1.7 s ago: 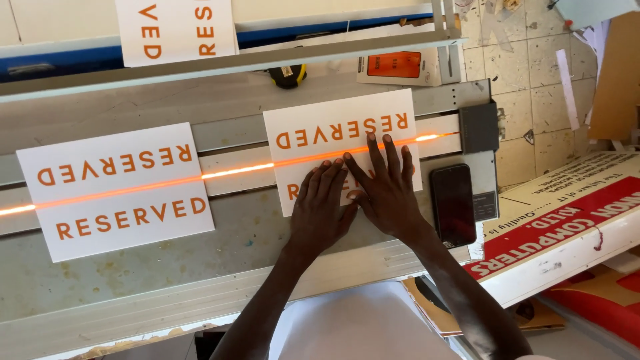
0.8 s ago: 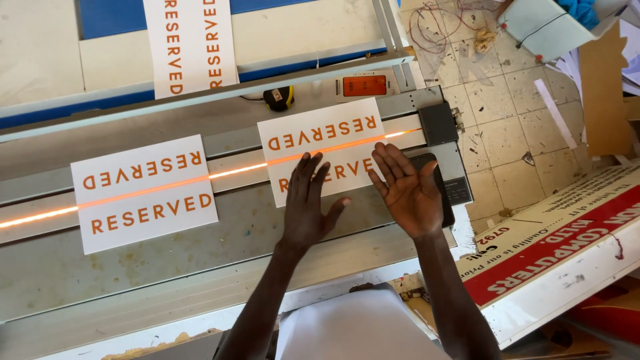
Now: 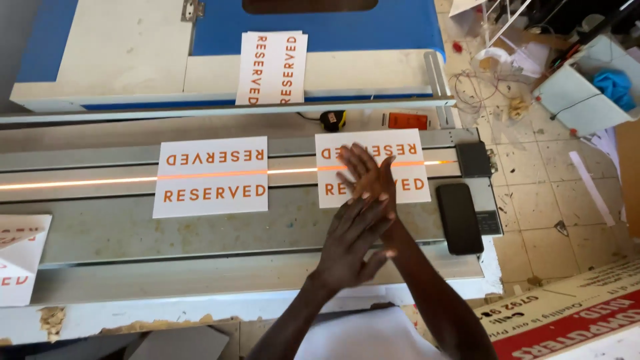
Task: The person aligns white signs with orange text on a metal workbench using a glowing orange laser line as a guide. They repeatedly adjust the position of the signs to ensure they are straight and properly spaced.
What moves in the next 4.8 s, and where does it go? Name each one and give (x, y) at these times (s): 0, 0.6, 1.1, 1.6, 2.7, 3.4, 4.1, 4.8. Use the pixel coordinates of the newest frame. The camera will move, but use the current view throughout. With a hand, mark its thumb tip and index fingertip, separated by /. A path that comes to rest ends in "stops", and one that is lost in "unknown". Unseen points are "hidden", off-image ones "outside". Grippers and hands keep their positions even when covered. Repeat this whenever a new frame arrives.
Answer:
left hand: (394, 251)/(389, 208) (369, 214)/(364, 195) (331, 186)/(332, 172) (327, 189)/(330, 179) (329, 190)/(331, 180) (343, 199)/(329, 179) stops
right hand: (390, 157)/(350, 146) (403, 179)/(383, 193) (365, 184)/(367, 162) (348, 195)/(358, 165) (364, 189)/(362, 173) (369, 181)/(362, 173) (373, 184)/(374, 183) (375, 176)/(374, 175)

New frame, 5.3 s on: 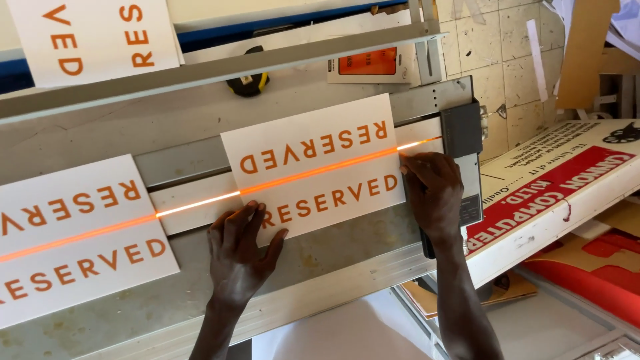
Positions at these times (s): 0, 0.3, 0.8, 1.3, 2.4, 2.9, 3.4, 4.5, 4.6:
left hand: (283, 228)/(262, 208) (286, 229)/(263, 208) (286, 228)/(261, 209) (281, 232)/(248, 210) (347, 224)/(334, 196) (348, 229)/(336, 201) (351, 234)/(341, 207) stops
right hand: (405, 167)/(405, 156) (405, 167)/(405, 156) (404, 167)/(400, 159) (403, 167)/(398, 159) (401, 166)/(396, 162) (349, 179)/(342, 138) (341, 185)/(298, 128) (337, 183)/(307, 113) (336, 177)/(307, 113)

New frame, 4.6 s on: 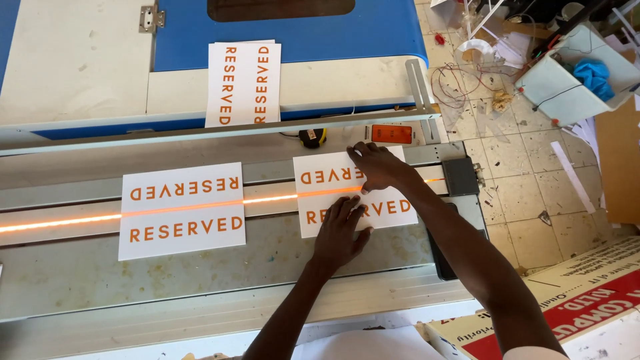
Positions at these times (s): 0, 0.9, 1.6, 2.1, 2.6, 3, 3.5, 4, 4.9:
right hand: (364, 194)/(347, 150) (363, 193)/(348, 151) (363, 193)/(351, 152) (331, 184)/(324, 149) (324, 188)/(317, 154) stops

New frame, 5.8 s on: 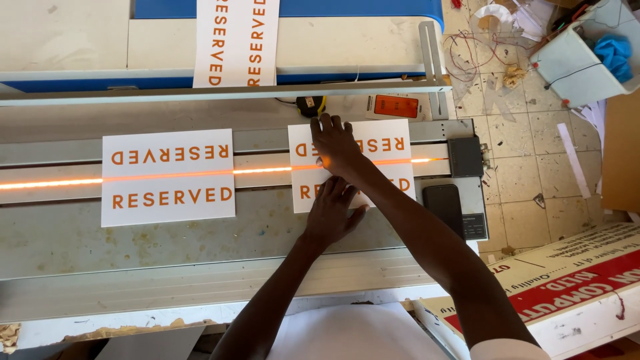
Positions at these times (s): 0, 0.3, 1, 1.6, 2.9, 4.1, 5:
right hand: (320, 162)/(314, 124) (321, 162)/(316, 125) (373, 161)/(363, 122) (374, 160)/(367, 123) (371, 164)/(363, 125) (321, 176)/(309, 132) (322, 176)/(310, 132)

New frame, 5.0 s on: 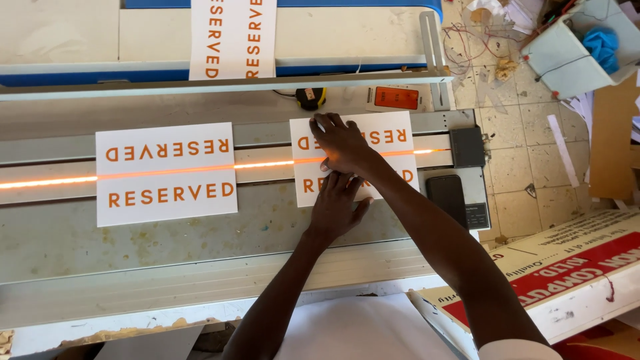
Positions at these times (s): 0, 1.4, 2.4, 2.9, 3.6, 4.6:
white RESERVED sign with orange text: (166, 173) (167, 173) (200, 172) stops
left hand: (368, 199)/(364, 178) (109, 202)/(82, 200) (143, 198)/(132, 195) (145, 193)/(136, 193) (138, 192)/(128, 190) (146, 195)/(131, 189)
right hand: (325, 169)/(312, 125) (232, 213)/(227, 186) (258, 207)/(259, 189) (261, 201)/(260, 185) (256, 202)/(255, 185) (256, 206)/(258, 187)

